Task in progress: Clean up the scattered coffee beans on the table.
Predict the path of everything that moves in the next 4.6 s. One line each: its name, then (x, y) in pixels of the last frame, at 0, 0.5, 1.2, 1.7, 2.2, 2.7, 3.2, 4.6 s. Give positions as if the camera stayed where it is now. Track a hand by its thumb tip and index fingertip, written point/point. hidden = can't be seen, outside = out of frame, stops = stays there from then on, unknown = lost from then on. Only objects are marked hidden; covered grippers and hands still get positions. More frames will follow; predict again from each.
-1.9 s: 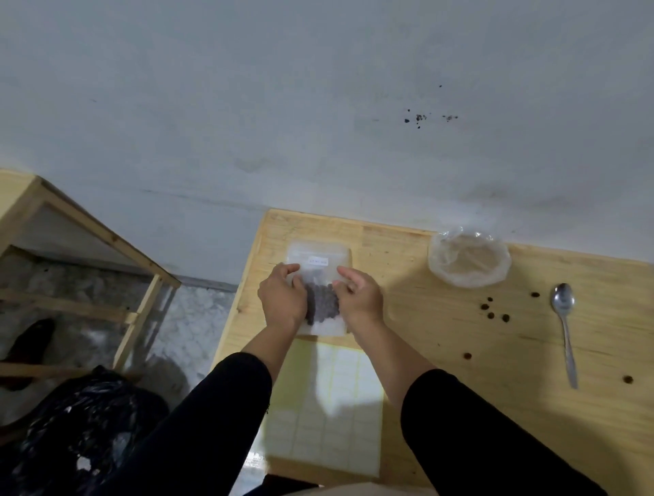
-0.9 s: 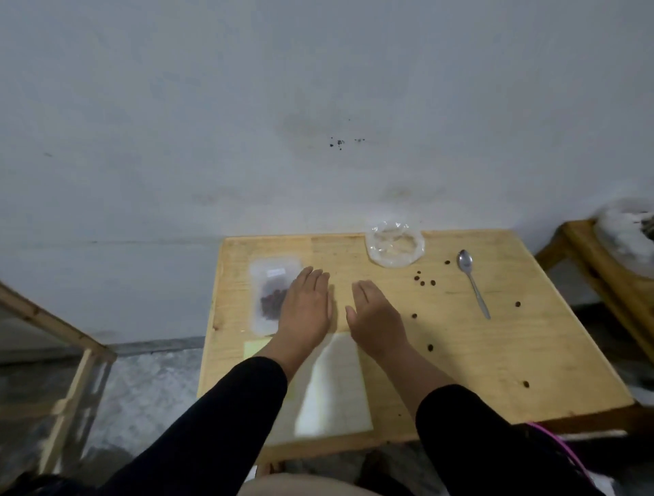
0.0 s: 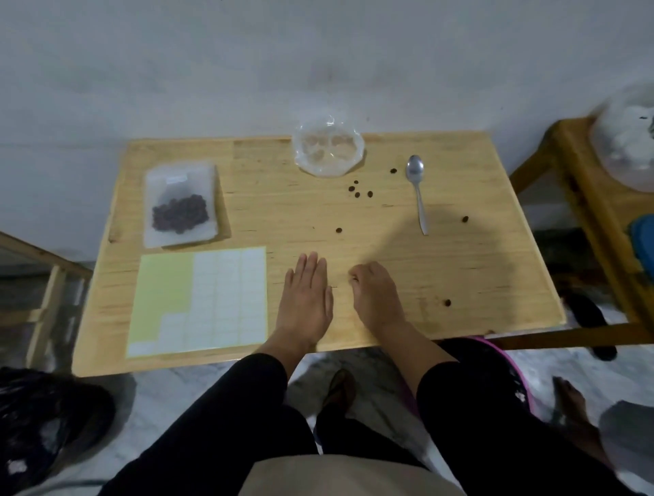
left hand: (329, 284)/(319, 259) (338, 291)/(332, 264) (363, 293)/(356, 263) (369, 295)/(356, 266) (345, 276)/(326, 248) (322, 235)/(307, 212) (326, 223)/(313, 199) (345, 200)/(326, 181)
right hand: (357, 292)/(353, 285) (369, 303)/(365, 296) (446, 301)/(450, 297) (447, 301)/(443, 306) (380, 269)/(379, 261) (341, 239)/(343, 224) (338, 227)/(347, 231) (382, 196)/(382, 201)

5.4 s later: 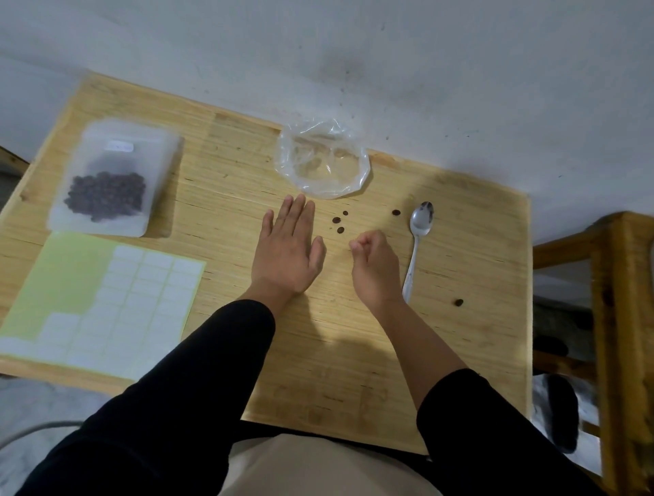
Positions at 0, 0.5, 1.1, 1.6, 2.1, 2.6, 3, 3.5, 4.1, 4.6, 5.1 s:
coffee bean: (340, 230) (341, 229) (356, 223) hidden hidden hidden hidden hidden hidden hidden hidden
left hand: (318, 236)/(307, 201) (319, 236)/(307, 201) (318, 237)/(307, 201) (319, 226)/(310, 196) (319, 225)/(310, 196) (319, 226)/(310, 196) (319, 226)/(310, 195) (348, 243)/(347, 215) (369, 235)/(366, 205) (369, 235)/(367, 205) (380, 319)/(392, 287)
right hand: (356, 239)/(354, 245) (341, 229)/(343, 222) (359, 220)/(351, 234) (344, 215)/(340, 213) (348, 213)/(348, 217) (350, 208)/(347, 204) (354, 216)/(349, 218) (392, 238)/(392, 234) (399, 211)/(396, 204) (397, 223)/(393, 227) (437, 323)/(428, 322)

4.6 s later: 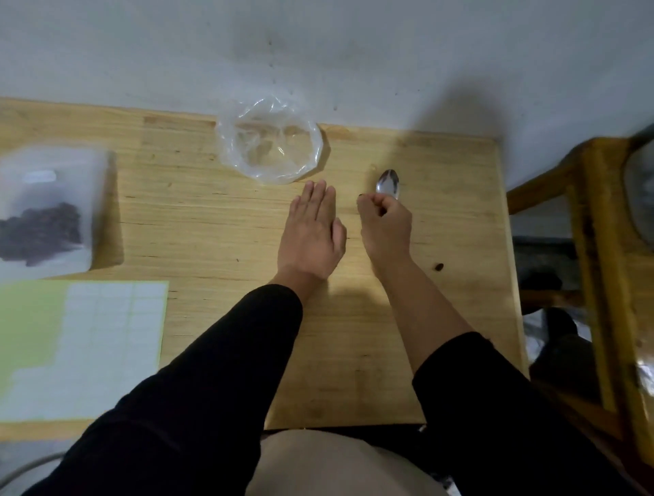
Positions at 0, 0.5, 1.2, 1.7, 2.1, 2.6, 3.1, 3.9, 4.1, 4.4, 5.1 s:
coffee bean: (438, 267) (438, 267) (438, 267) (430, 264) (437, 298) hidden hidden hidden hidden hidden hidden
left hand: (336, 218)/(327, 186) (361, 302)/(369, 267) (414, 328)/(417, 292) (413, 331)/(417, 293) (408, 331)/(409, 300) (458, 418)/(466, 376) (468, 426)/(472, 381) (465, 372)/(481, 329) (415, 315)/(423, 264) (268, 245)/(260, 196) (235, 214)/(236, 183)
right hand: (362, 200)/(358, 204) (419, 295)/(409, 297) (440, 266)/(440, 257) (430, 264)/(432, 252) (439, 297)/(438, 293) (487, 445)/(485, 438) (491, 491)/(506, 477) (500, 433)/(515, 407) (455, 373)/(474, 350) (344, 274)/(372, 244) (290, 182)/(305, 158)

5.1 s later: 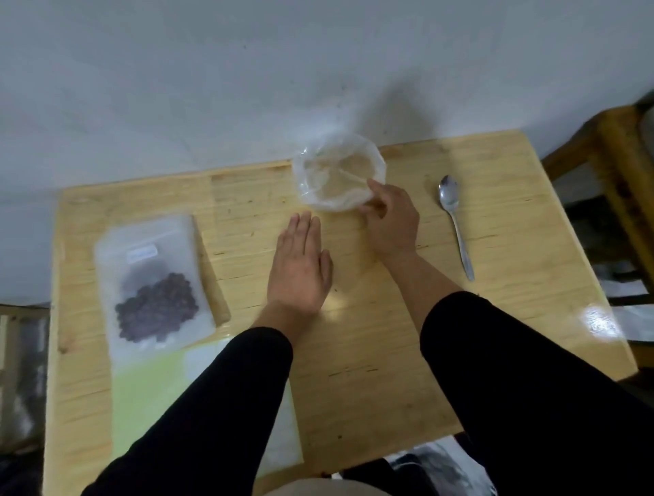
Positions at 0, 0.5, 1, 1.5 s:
clear empty plastic bag: (338, 172) (373, 180) (602, 280) outside
left hand: (324, 248)/(312, 219) (339, 257)/(333, 225) (492, 350)/(476, 315) (531, 381)/(530, 343)
right hand: (362, 207)/(369, 182) (385, 222)/(392, 212) (582, 328)/(585, 322) (640, 485)/(627, 478)

